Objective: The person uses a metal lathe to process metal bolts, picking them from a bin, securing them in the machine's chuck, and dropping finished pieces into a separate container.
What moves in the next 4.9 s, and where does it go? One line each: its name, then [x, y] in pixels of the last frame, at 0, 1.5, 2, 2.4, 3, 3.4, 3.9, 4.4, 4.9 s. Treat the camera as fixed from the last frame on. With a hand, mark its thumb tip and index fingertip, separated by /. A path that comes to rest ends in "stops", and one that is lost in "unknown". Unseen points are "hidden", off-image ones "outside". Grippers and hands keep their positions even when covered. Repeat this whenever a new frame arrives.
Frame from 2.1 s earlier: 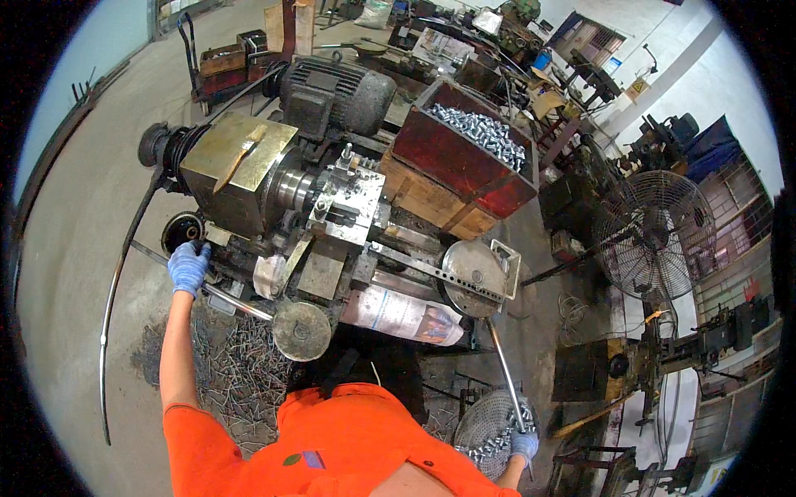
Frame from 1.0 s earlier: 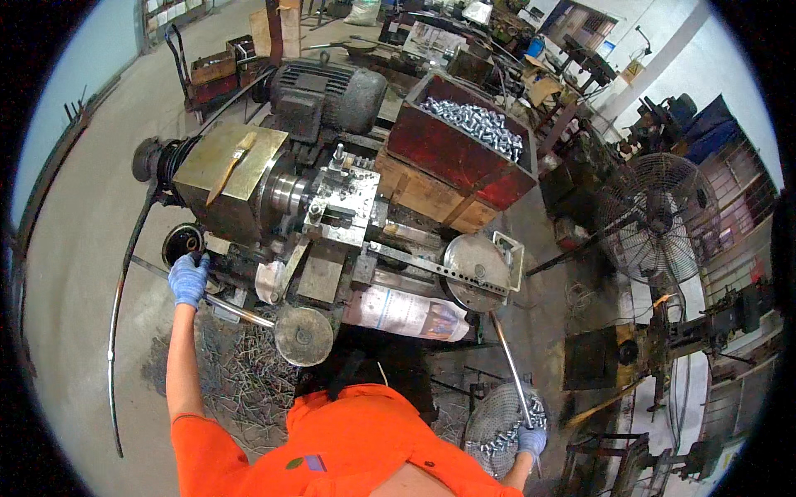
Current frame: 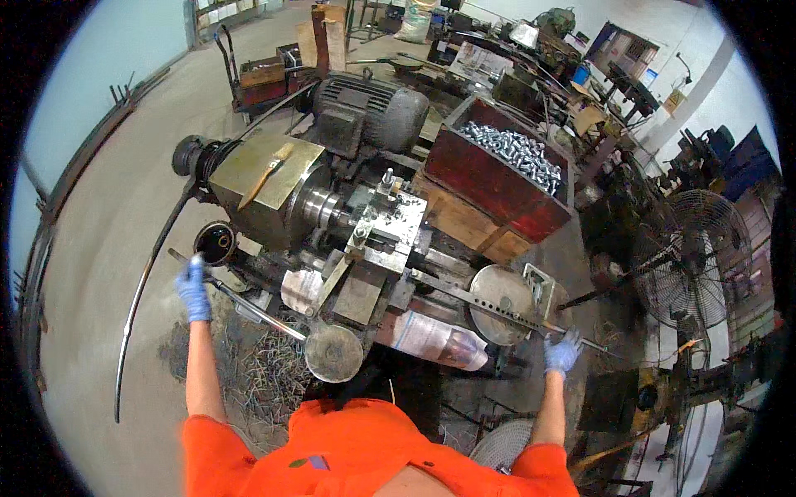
long curved clamp lever: [137, 292] [137, 292] [167, 294] [172, 275] [177, 238] hidden hidden hidden [158, 319]
small metal bolt: [346, 217] [346, 217] [335, 214] [384, 197] hidden hidden hidden hidden hidden
small metal bolt: hidden hidden hidden hidden hidden hidden hidden [516, 439] [415, 337]
left hand: [197, 259]/[201, 258] [127, 288]/[126, 293] [176, 326]/[175, 329] [179, 315]/[177, 306] [169, 276]/[174, 273] [174, 278]/[178, 278] [175, 281]/[175, 281] [193, 277]/[179, 266] [402, 320]/[422, 335]
right hand: [553, 335]/[574, 327] [336, 223]/[355, 215] [319, 230]/[336, 219] [366, 205]/[395, 212] [456, 347]/[461, 341] [474, 455]/[481, 461] [488, 468]/[498, 472] [503, 439]/[510, 435] [401, 366]/[407, 350]

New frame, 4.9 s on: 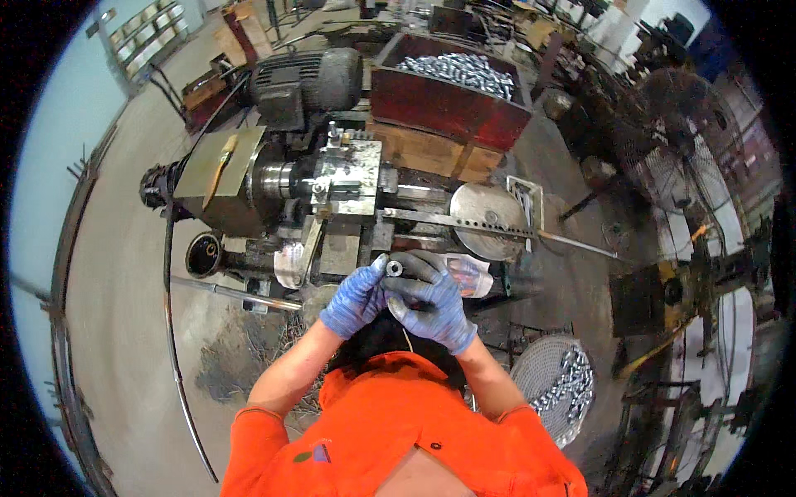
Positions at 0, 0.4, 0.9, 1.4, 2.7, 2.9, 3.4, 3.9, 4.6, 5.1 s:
long curved clamp lever: [169, 323] [169, 323] [169, 323] [168, 325] [143, 330] stops
wooden-handled brush: [219, 170] [219, 170] [219, 170] [219, 170] [222, 177] [221, 182] [189, 155] [249, 147] [289, 188] [260, 202]
small metal bolt: [394, 268] [368, 261] [302, 195] [296, 183] stops
left hand: [379, 256]/[404, 266] [372, 256]/[371, 265] [222, 271]/[220, 266] [178, 356]/[174, 358] [226, 196]/[213, 179] [225, 200]/[215, 183] [192, 152]/[191, 149] [251, 141]/[246, 141] [294, 190]/[291, 181] [262, 210]/[261, 198]
right hand: [391, 303]/[391, 285] [363, 295]/[365, 278] [303, 223]/[317, 208] [290, 206]/[311, 193] [428, 277]/[437, 269] [462, 295]/[470, 293] [461, 288]/[470, 286] [466, 297]/[471, 296] [478, 303]/[484, 302] [477, 301]/[482, 300]

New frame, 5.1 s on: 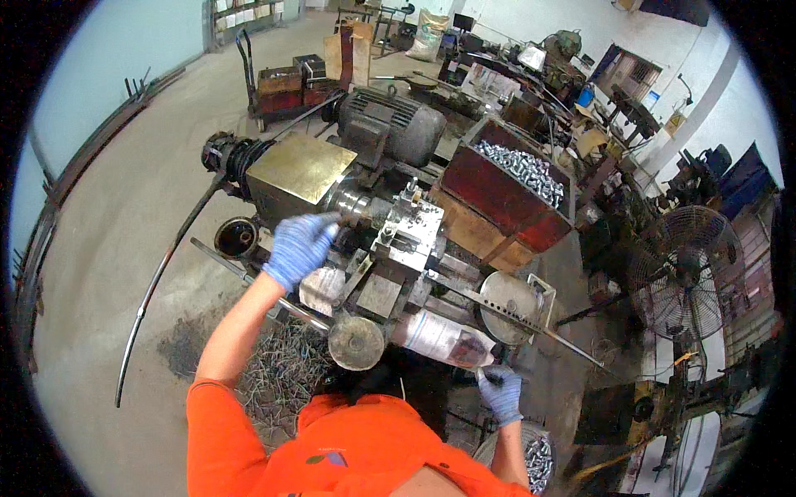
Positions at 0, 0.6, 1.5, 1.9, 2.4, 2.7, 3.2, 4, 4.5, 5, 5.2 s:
straight steel feed lever: [578, 352] [578, 352] [578, 352] [578, 360] [546, 402] [539, 409] stops
wooden-handled brush: [336, 221] [300, 175] stops
left hand: [335, 229]/[336, 218] [239, 214]/[237, 202] [254, 286]/[247, 287] [210, 263]/[211, 263] [255, 250]/[251, 246] stops
right hand: [478, 373]/[483, 373] [487, 371]/[493, 373] [529, 358]/[535, 359] [558, 358]/[573, 352] [555, 445]/[562, 450] [550, 457]/[554, 466] [546, 464]/[553, 469] [547, 464]/[550, 471] stops

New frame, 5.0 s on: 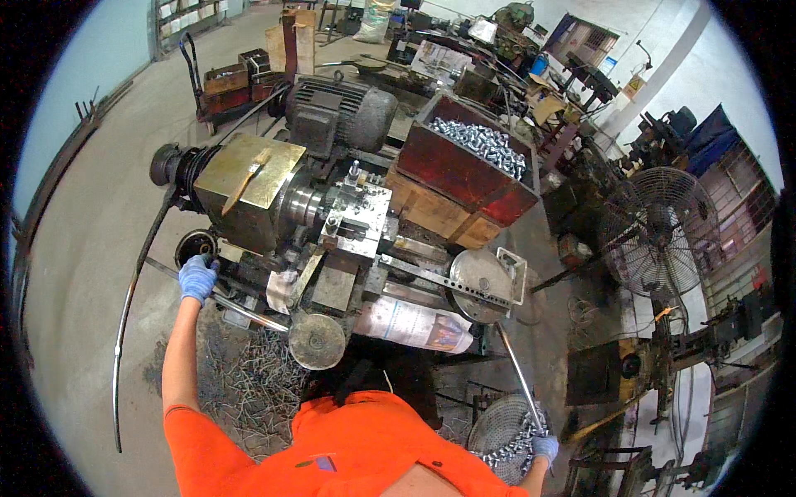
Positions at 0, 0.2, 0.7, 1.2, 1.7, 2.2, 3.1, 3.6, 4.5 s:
straight steel feed lever: [522, 381] [522, 382] [520, 383] [521, 386] [518, 386] [518, 391] [557, 341] [562, 325] [562, 325]
left hand: [216, 262]/[209, 260] [214, 261]/[207, 260] [213, 261]/[207, 258] [213, 261]/[206, 257] [212, 262]/[205, 259] [212, 261]/[206, 258] [212, 264]/[206, 263] [177, 300]/[178, 300] [238, 318]/[231, 315]

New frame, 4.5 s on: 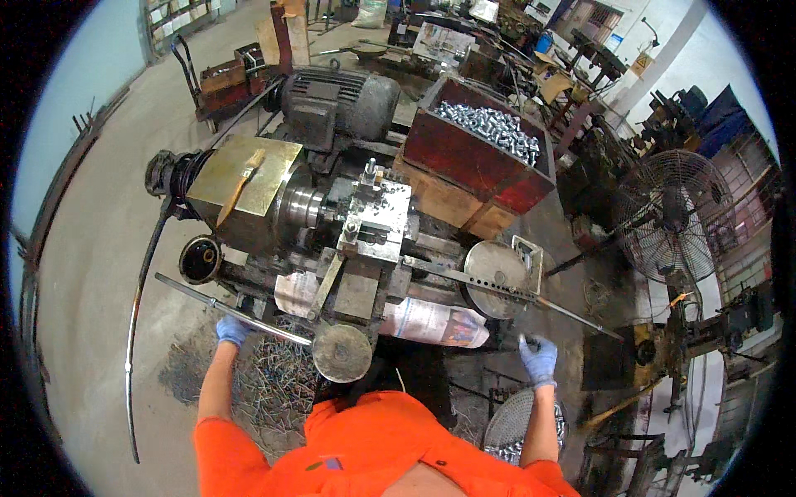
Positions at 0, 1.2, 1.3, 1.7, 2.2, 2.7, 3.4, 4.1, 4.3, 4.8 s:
long curved clamp lever: [132, 323] [157, 303] [157, 298] [159, 297] [166, 280] [183, 211] [184, 338] [184, 338] [184, 338] [159, 335]
small metal bolt: [328, 214] [330, 209] [334, 208] [445, 124] hidden hidden hidden hidden hidden hidden
small metal bolt: hidden hidden hidden hidden hidden [489, 448] [484, 362] [391, 316] [374, 295] [330, 214]
small metal bolt: hidden hidden hidden hidden hidden hidden hidden [406, 346] [398, 329] hidden
left hand: [247, 322]/[240, 320] [175, 326]/[170, 329] [175, 316]/[172, 319] [171, 317]/[167, 320] [161, 317]/[159, 322] [160, 309]/[158, 318] [263, 299]/[257, 278] [384, 312]/[392, 290] [346, 299]/[349, 276] [162, 361]/[152, 350]
right hand: [520, 339]/[529, 337] [308, 226]/[331, 217] [318, 220]/[341, 210] [425, 143]/[441, 119] [527, 341]/[530, 347] [481, 450]/[490, 447] [473, 385]/[479, 371] [384, 352]/[384, 332] [374, 333]/[371, 312] [317, 239]/[339, 222]

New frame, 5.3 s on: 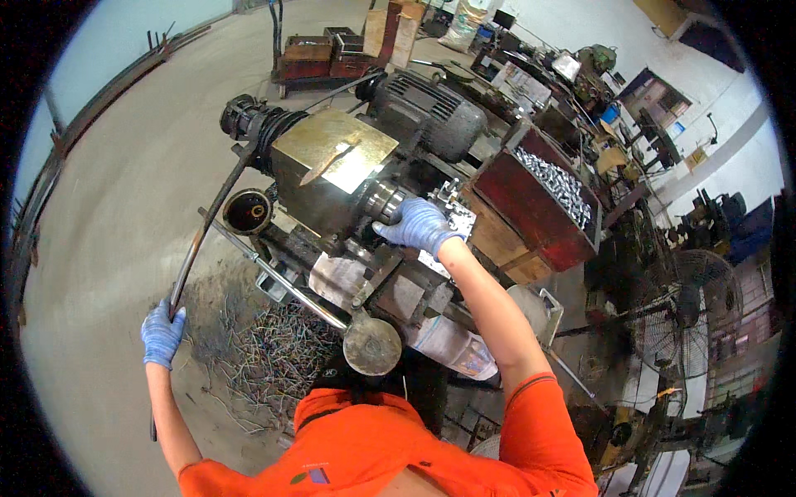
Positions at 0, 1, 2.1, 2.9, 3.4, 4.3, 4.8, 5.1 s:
straight steel feed lever: [575, 379] [575, 379] [575, 379] [575, 379] [578, 374] [533, 419] stops
long curved clamp lever: [184, 271] [154, 262] stops
wooden-handled brush: [330, 160] [323, 165] [345, 160] stops
small metal bolt: hidden [466, 320] [507, 378] [519, 391] hidden hidden hidden hidden
left hand: [181, 311]/[169, 305] [319, 180]/[307, 147] [328, 184]/[326, 162] [265, 282]/[262, 272] [224, 265]/[218, 258] [270, 230]/[260, 227] stops
right hand: [378, 228]/[399, 224] [451, 316]/[459, 313] [493, 370]/[497, 369] [510, 383]/[515, 385] [551, 372]/[568, 364] [536, 470]/[540, 476] [531, 474]/[535, 479] [528, 474]/[533, 480]

